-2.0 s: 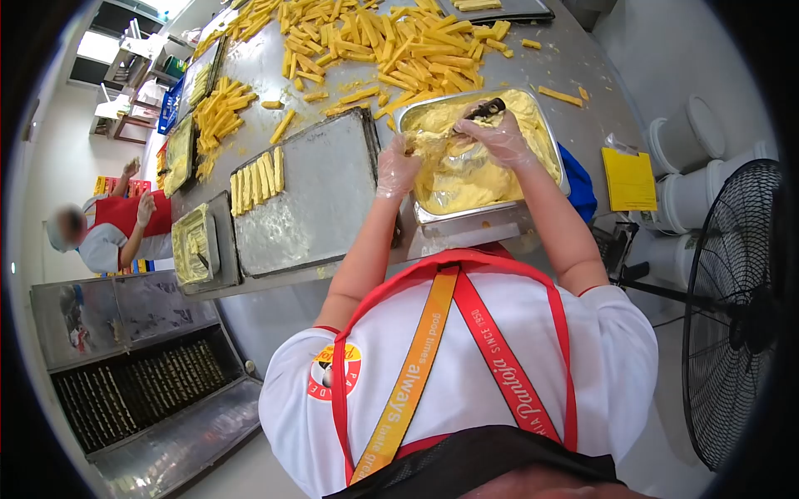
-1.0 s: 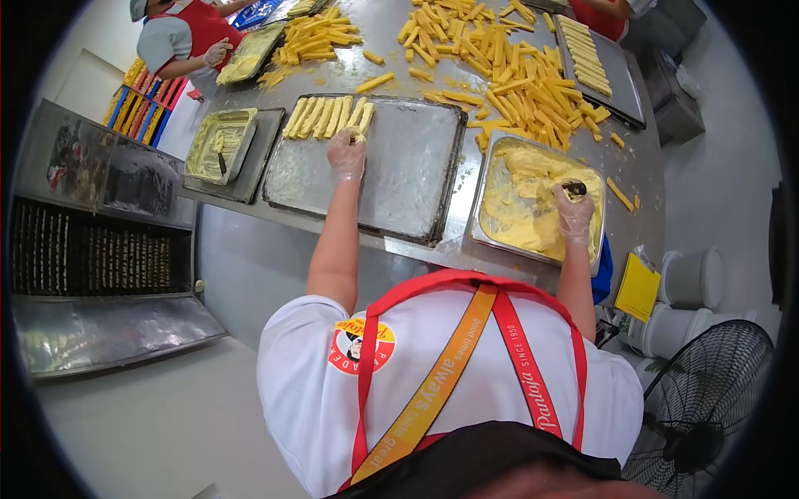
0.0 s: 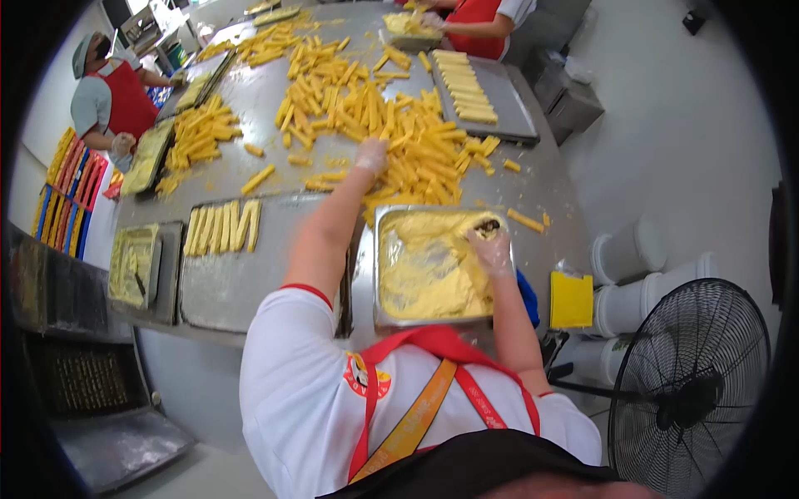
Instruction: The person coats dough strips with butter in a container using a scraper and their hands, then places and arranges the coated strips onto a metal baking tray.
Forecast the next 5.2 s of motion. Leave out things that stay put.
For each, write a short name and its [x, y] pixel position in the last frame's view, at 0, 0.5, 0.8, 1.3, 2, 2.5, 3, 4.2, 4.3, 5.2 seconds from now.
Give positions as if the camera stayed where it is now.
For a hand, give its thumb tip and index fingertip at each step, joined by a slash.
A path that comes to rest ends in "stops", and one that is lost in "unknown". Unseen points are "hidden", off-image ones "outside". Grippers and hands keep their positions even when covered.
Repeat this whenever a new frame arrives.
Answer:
black-handled scraper: [487, 228] [474, 228] [486, 217] [477, 226] [471, 232] [452, 248] [438, 253] [445, 241] [445, 251] [456, 227]
yellow dough strip: hidden [385, 146] [410, 216] [415, 245] [415, 247] [401, 252] [302, 233] [265, 223] stops
left hand: [384, 157]/[384, 147] [379, 155]/[373, 150] [395, 232]/[398, 220] [396, 255]/[397, 229] [396, 254]/[393, 241] [387, 262]/[385, 254] [293, 264]/[287, 258] [337, 206]/[319, 184] [369, 194]/[358, 173] [424, 149]/[424, 142]
right hand: [470, 233]/[476, 228] [464, 229]/[471, 224] [476, 225]/[481, 217] [456, 235]/[462, 228] [449, 237]/[455, 235] [443, 256]/[445, 253] [428, 273]/[433, 268] [446, 248]/[444, 238] [447, 258]/[442, 252] [466, 235]/[461, 227]

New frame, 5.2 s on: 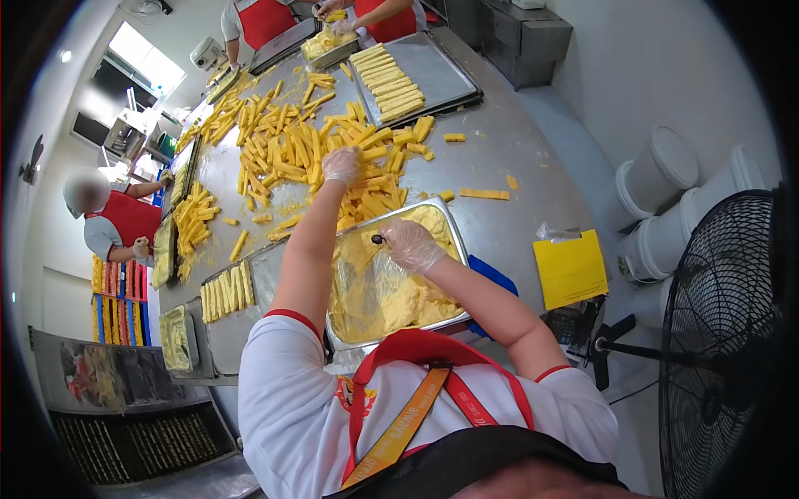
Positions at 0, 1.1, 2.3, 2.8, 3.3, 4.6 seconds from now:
black-handled scraper: [378, 240] [392, 229] [397, 237] [390, 256] [367, 276] [397, 221]
yellow dough strip: [370, 153] [343, 283] [311, 288] [254, 276] [248, 282] [248, 282]
left hand: [354, 164]/[353, 157] [330, 296]/[325, 277] [304, 300]/[303, 294] [258, 295]/[253, 296] [275, 279]/[258, 277] [319, 209]/[317, 196]
right hand: [392, 244]/[386, 237] [390, 243]/[395, 233] [379, 253]/[392, 242] [375, 268]/[386, 261] [358, 285]/[361, 281] [384, 240]/[390, 234]

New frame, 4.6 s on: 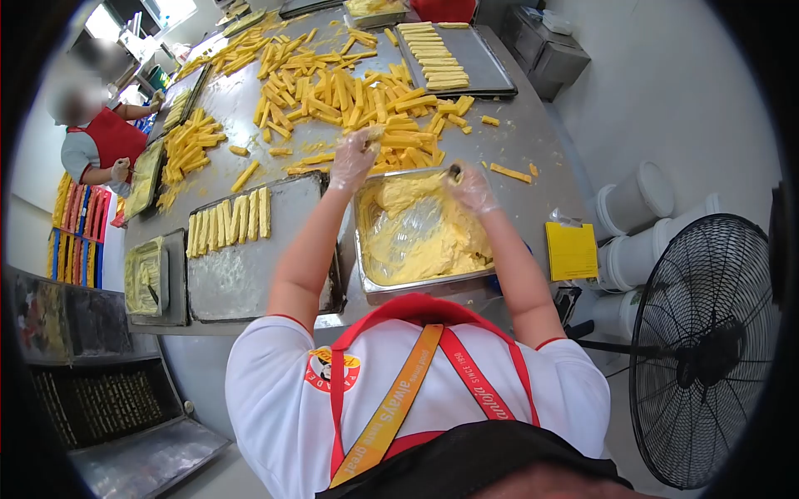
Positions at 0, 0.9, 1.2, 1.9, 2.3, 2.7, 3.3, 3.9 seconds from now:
black-handled scraper: [454, 172] [450, 183] [455, 184] [454, 186] [452, 190] [430, 205] [441, 182] [451, 180]
yellow dough strip: [390, 127] [402, 214] [396, 213] [372, 210] [272, 209] stops
yellow dough strip: hidden hidden hidden hidden hidden hidden [396, 128] [394, 168]
left hand: [374, 145]/[375, 133] [379, 226]/[374, 214] [381, 222]/[372, 207] [352, 223]/[346, 220] [274, 228]/[271, 230] [282, 226]/[268, 223] [380, 134]/[377, 125] [374, 181]/[376, 169]
right hand: [438, 186]/[443, 183] [431, 193]/[438, 189] [436, 193]/[446, 189] [438, 191]/[447, 189] [436, 194]/[444, 194] [417, 219]/[422, 214] [433, 185]/[442, 179] [440, 192]/[450, 183]

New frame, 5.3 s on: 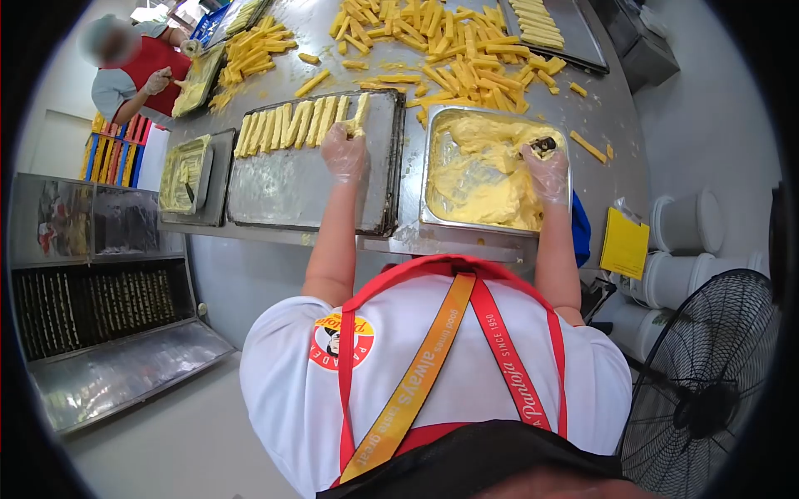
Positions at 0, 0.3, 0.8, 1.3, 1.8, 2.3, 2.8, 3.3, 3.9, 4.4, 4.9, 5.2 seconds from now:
black-handled scraper: [542, 146] [533, 148] [514, 141] [491, 154] [538, 130] [531, 136] [524, 137] [543, 145] [509, 161] [490, 156] [501, 141] [492, 147]
yellow dough strip: hidden hidden hidden [446, 80] [432, 74] [468, 148] [467, 149] [447, 145] [364, 117] stops
left hand: [360, 134]/[352, 133] [351, 137]/[342, 136] [415, 97]/[407, 83] [433, 73]/[436, 69] [411, 78]/[409, 71] [448, 151]/[451, 135] [450, 159]/[451, 143] [430, 154]/[427, 147] [358, 136]/[351, 136] [417, 115]/[418, 98] [427, 104]/[424, 102] [433, 106]/[427, 97]
right hand: [525, 145]/[534, 149] [515, 149]/[524, 148] [502, 143]/[511, 132] [484, 155]/[487, 147] [526, 136]/[534, 129] [508, 141]/[513, 135] [503, 140]/[510, 139] [525, 146]/[531, 147] [489, 163]/[498, 160] [475, 165]/[483, 153] [488, 152]/[495, 147] [480, 157]/[487, 150]

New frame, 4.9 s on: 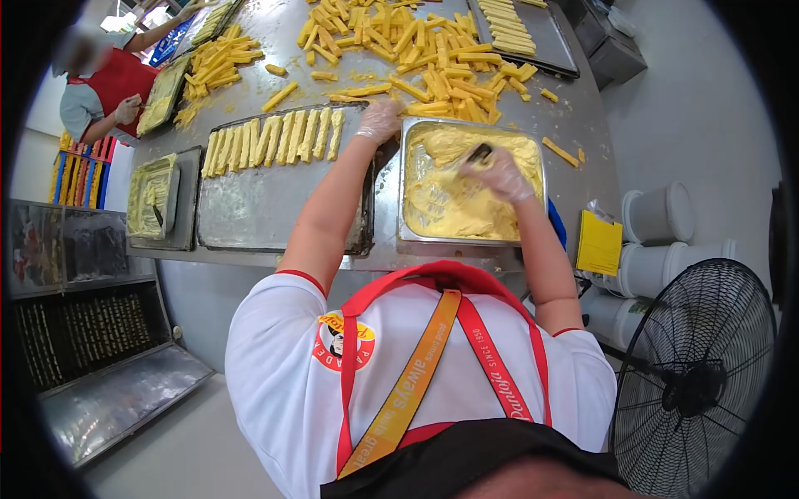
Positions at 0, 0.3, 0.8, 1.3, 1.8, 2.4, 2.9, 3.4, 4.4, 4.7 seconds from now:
black-handled scraper: [478, 155] [470, 161] [499, 137] [501, 155] [511, 150] [516, 153] [509, 157] [485, 156] [496, 174] [514, 146]
yellow dough strip: hidden hidden [419, 106] [413, 99] [450, 158] [449, 157] [348, 135] stops
yellow dough strip: hidden hidden hidden hidden hidden hidden hidden hidden [458, 135] [459, 163]
left hand: [400, 116]/[396, 114] [406, 118]/[400, 109] [402, 113]/[401, 103] [395, 112]/[394, 95] [427, 170]/[430, 148] [433, 170]/[427, 163] [346, 155]/[340, 154] [336, 148]/[321, 141] [435, 142]/[432, 132] [435, 172]/[438, 150]
right hand: [466, 166]/[472, 160] [458, 172]/[464, 164] [487, 151]/[494, 145] [492, 163]/[496, 150] [494, 154]/[496, 152] [494, 157]/[500, 152] [495, 162]/[502, 163] [477, 164]/[480, 159] [486, 188]/[485, 173] [496, 152]/[502, 144]

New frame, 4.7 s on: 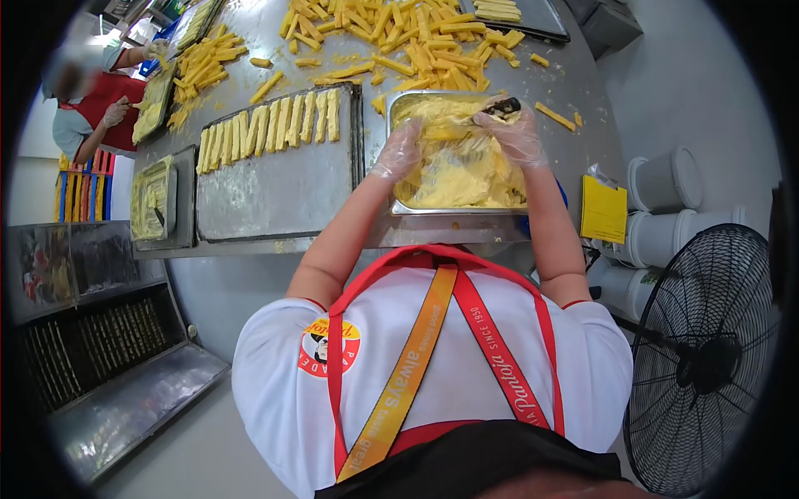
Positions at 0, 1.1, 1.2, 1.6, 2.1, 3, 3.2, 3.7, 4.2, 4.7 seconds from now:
black-handled scraper: [499, 109] [511, 125] [510, 128] [487, 140] [456, 141] [493, 112] [484, 135] [492, 111] [502, 119] [499, 129]
yellow dough strip: [443, 131] [393, 118] [356, 105] [342, 108] stops
yellow dough strip: hidden hidden hidden hidden hidden [403, 73] [431, 134] [435, 131] [429, 129] [250, 159]
left hand: [423, 144]/[424, 122] [387, 131]/[379, 125] [358, 128]/[348, 123] [342, 138]/[334, 135] [346, 95]/[331, 83] [390, 87]/[391, 77] [417, 140]/[414, 128] [415, 142]/[412, 124] [413, 141]/[408, 135] [250, 178]/[245, 179]
right hand: [481, 117]/[487, 108] [491, 128]/[497, 124] [492, 131]/[497, 127] [468, 141]/[477, 138] [445, 149]/[450, 136] [482, 123]/[486, 115] [481, 135]/[483, 126] [472, 119]/[477, 115] [481, 120]/[488, 116] [474, 135]/[488, 118]

